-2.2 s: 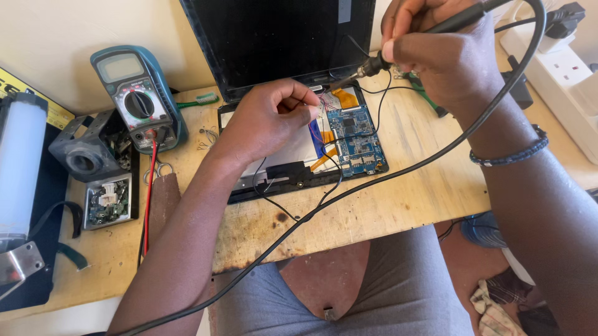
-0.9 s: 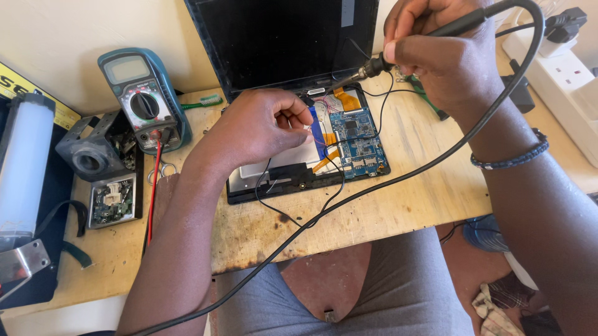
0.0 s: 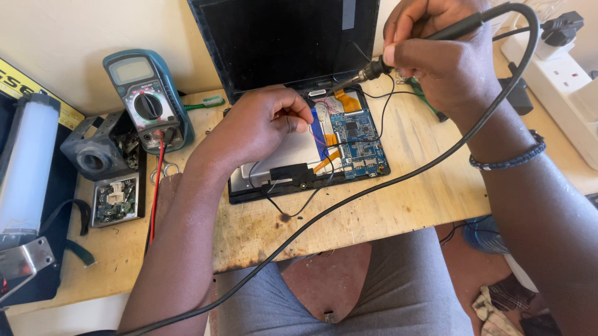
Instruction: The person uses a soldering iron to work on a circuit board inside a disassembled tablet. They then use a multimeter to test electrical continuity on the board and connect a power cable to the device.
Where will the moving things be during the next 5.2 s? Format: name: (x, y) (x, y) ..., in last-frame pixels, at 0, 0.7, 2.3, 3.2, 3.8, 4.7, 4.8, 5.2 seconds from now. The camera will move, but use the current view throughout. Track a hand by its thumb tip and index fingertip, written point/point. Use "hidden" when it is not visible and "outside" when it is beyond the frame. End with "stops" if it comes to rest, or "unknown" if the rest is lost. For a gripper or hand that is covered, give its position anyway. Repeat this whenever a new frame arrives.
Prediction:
black soldering iron: (420, 47) (421, 46) hidden outside outside outside outside outside
thin black cable with stripped ends: (293, 216) (297, 217) (283, 226) stops
left hand: (308, 126)/(311, 122) (310, 128)/(311, 126) (339, 144)/(328, 118) (260, 108)/(258, 110) (179, 99)/(163, 90) (278, 38)/(270, 44) stops
right hand: (395, 57)/(403, 51) (395, 56)/(405, 55) outside (119, 25)/(127, 19) (67, 165)/(29, 155) (82, 247)/(3, 243) (76, 248)/outside (66, 230)/outside

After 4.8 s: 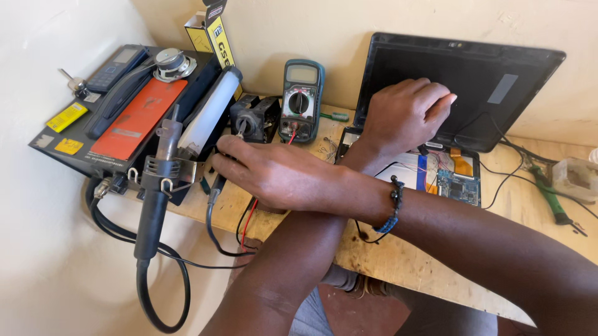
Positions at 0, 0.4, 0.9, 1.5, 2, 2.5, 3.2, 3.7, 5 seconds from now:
black soldering iron: (227, 164) (227, 151) (237, 146) (241, 144) (249, 142) (251, 141) stops
left hand: (453, 98)/(441, 101) (454, 99)/(443, 101) (453, 97)/(444, 99) (432, 69)/(433, 82) (450, 71)/(448, 88) (455, 76)/(453, 94) (418, 55)/(431, 76) (414, 70)/(412, 67) outside/(410, 7)
right hand: (248, 184)/(216, 158) (242, 169)/(219, 149) (247, 157)/(234, 143) (266, 144)/(246, 128) (274, 139)/(262, 125) (235, 152)/(229, 138) (287, 124)/(277, 105) (402, 71)/(395, 61) (513, 59)/(511, 53)

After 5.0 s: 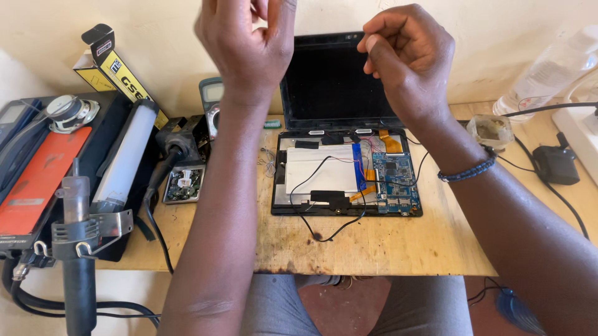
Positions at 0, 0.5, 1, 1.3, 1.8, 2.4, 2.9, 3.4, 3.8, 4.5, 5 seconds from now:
left hand: outside/(264, 6) (305, 5)/(308, 20) (308, 20)/(313, 25) (319, 31)/(331, 47) (365, 69)/(357, 69) (405, 106)/(400, 103) (422, 117)/(419, 114) (424, 115)/(420, 113) (419, 114)/(416, 113) (406, 119)/(402, 118) (404, 122)/(400, 120)
right hand: (377, 36)/(373, 31) (375, 40)/(372, 33) (371, 44)/(369, 36) (373, 44)/(369, 38) (385, 35)/(375, 43) outside/(469, 4) outside (575, 133)/(587, 130) (555, 146)/(572, 136) (552, 150)/(575, 131) (551, 125)/(569, 144)

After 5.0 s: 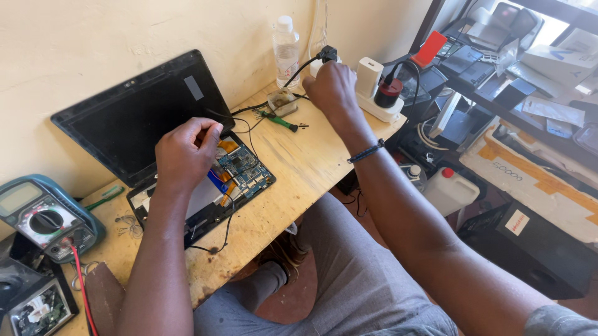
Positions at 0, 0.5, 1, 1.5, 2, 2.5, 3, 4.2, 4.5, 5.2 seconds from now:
black power adapter: hidden hidden (341, 66) (346, 66) (344, 73) (347, 77) (345, 76) (347, 67) stops
left hand: (218, 126)/(216, 127) (220, 127)/(216, 126) (221, 128)/(217, 128) (218, 128)/(215, 128) (223, 130)/(221, 132) (223, 127)/(218, 131) (223, 127)/(218, 132) (213, 129)/(208, 128) (212, 130)/(206, 131) (215, 130)/(200, 140)
right hand: (306, 82)/(322, 88) (326, 63)/(329, 58) (332, 67)/(341, 54) (338, 66)/(347, 55) (335, 70)/(346, 62) (337, 75)/(347, 62) (338, 74)/(345, 63) (279, 66)/(277, 86) stops

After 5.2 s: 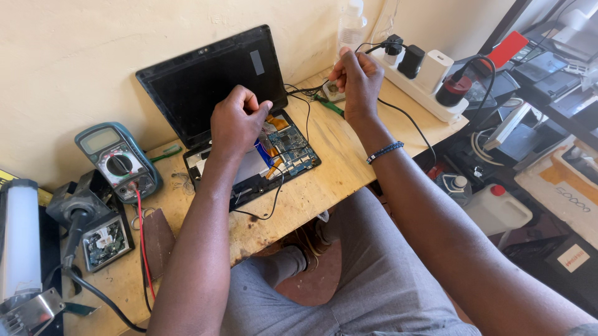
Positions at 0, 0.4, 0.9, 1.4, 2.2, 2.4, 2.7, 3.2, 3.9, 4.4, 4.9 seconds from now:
left hand: (270, 103)/(256, 111) (271, 103)/(255, 113) (270, 103)/(258, 109) (265, 95)/(261, 98) (227, 71)/(234, 89) (222, 68)/(229, 88) (245, 114)/(247, 117) (254, 138)/(250, 138) (245, 146)/(247, 137) (243, 149)/(248, 139) (249, 152)/(249, 144)
right hand: (344, 49)/(338, 68) (345, 49)/(339, 67) (344, 48)/(339, 67) (355, 42)/(339, 64) (329, 41)/(317, 65) (278, 42)/(279, 64) (244, 92)/(247, 95) (257, 126)/(253, 126) (258, 135)/(255, 134) (256, 135)/(254, 133) (255, 128)/(252, 127)

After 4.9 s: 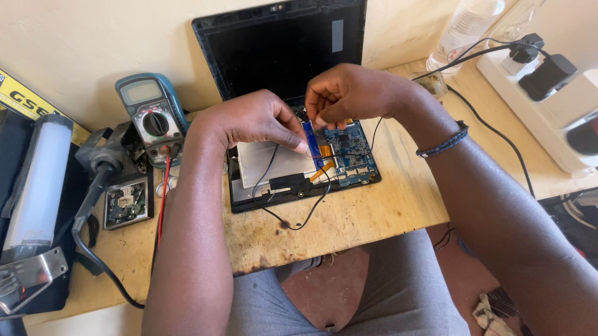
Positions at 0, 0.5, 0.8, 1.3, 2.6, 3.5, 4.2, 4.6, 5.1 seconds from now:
teal digital multimeter: (153, 119) (153, 119) (153, 119) (153, 119) (139, 120) (142, 117) stops
red and black test leads: (163, 205) (163, 205) (163, 205) (163, 205) (163, 205) (163, 205) (147, 221) (157, 225) (173, 240)
left hand: (303, 152)/(304, 140) (308, 147)/(308, 139) (319, 132)/(312, 127) (210, 14)/(222, 55) (290, 72)/(274, 99) stops
right hand: (318, 124)/(313, 121) (319, 114)/(312, 111) (319, 108)/(314, 101) (291, 90)/(291, 87) (137, 132)/(147, 113) (148, 124)/(147, 116) (151, 172)/(135, 173) (148, 186)/(112, 195) (163, 231)/(154, 232)

